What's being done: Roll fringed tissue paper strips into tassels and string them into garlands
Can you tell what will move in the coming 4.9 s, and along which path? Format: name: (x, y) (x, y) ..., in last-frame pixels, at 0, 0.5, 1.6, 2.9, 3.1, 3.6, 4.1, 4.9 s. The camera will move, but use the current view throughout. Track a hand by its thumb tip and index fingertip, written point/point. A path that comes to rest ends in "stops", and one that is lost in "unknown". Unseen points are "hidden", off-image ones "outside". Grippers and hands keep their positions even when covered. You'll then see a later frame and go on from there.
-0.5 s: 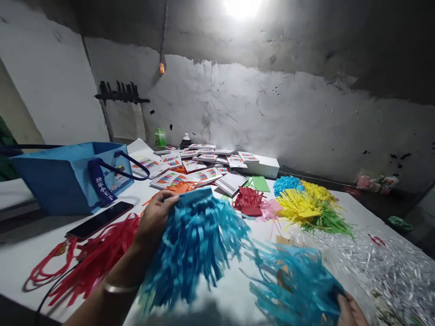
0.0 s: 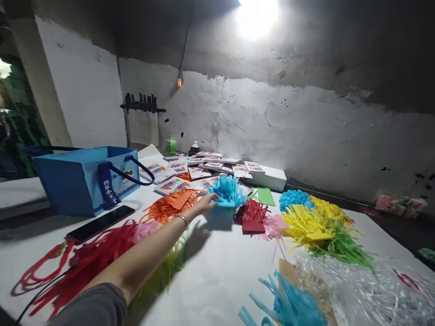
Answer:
stack of blue fringed tissue paper: (228, 193) (225, 207) stops
left hand: (225, 192)/(225, 190) (249, 318)/outside (248, 298)/outside outside outside outside outside outside

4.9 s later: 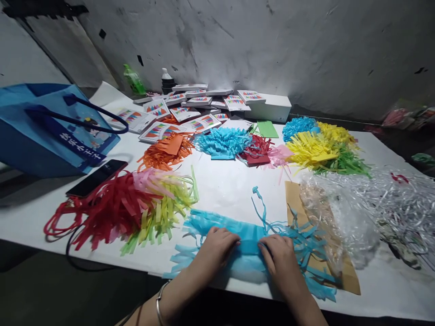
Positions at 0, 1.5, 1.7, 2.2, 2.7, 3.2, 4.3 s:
left hand: (236, 242)/(241, 245) (241, 226)/(239, 227) (233, 220)/(235, 219) (242, 235)/(246, 238) (208, 232)/(212, 215) (234, 241)/(235, 246) (243, 243)/(239, 248)
right hand: (264, 243)/(257, 247) (288, 252)/(278, 240) (259, 242)/(248, 235) (258, 247)/(247, 237) (261, 249)/(249, 241) (262, 246)/(256, 249) (254, 251)/(247, 251)

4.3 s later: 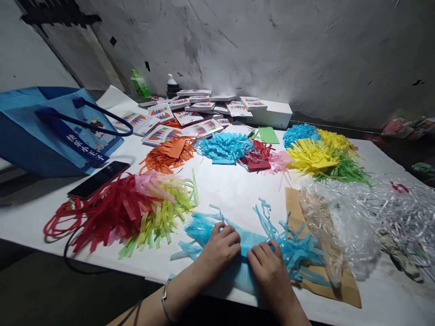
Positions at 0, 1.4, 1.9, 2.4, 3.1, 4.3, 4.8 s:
blue fringed tissue strip: (246, 246) (246, 251) (249, 252) (250, 246) outside outside outside
left hand: (242, 249)/(238, 254) (241, 255)/(238, 255) (237, 244)/(238, 246) (249, 246)/(247, 252) (256, 247)/(264, 240) (384, 325)/outside (333, 237)/(328, 239)
right hand: (254, 258)/(246, 257) (256, 253)/(252, 258) (262, 246)/(260, 254) (255, 249)/(249, 254) outside outside/(353, 310) unknown

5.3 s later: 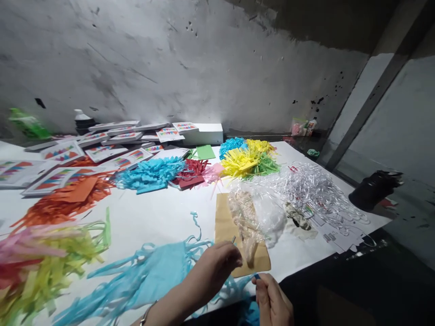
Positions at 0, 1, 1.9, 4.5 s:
blue fringed tissue strip: (254, 301) (195, 319) (192, 320) outside
blue fringed tissue strip: (163, 272) (163, 272) (163, 272) (167, 283)
left hand: (238, 256)/(238, 266) (177, 305)/(180, 311) (173, 317)/(175, 318) (141, 304)/(152, 304)
right hand: (258, 285)/(249, 281) (196, 302)/(194, 324) (190, 308)/(187, 323) unknown

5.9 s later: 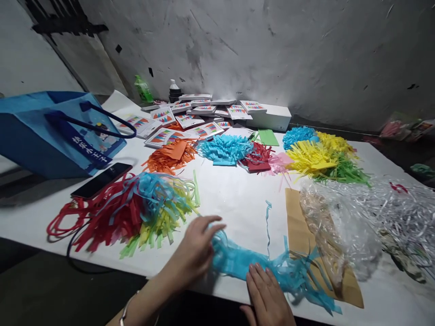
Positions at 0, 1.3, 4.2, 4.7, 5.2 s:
blue fringed tissue strip: (245, 264) (248, 297) hidden hidden hidden
left hand: (209, 250)/(228, 232) (240, 299)/(240, 301) (352, 243)/(344, 250) (345, 221)/(340, 220) (378, 312)/(350, 291)
right hand: (247, 299)/(246, 278) (261, 304)/(255, 301) unknown

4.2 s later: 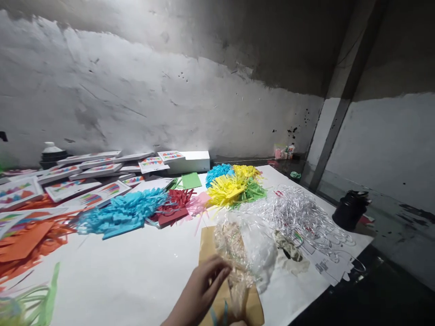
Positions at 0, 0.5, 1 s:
left hand: (230, 269)/(231, 279) (249, 243)/(247, 244) outside

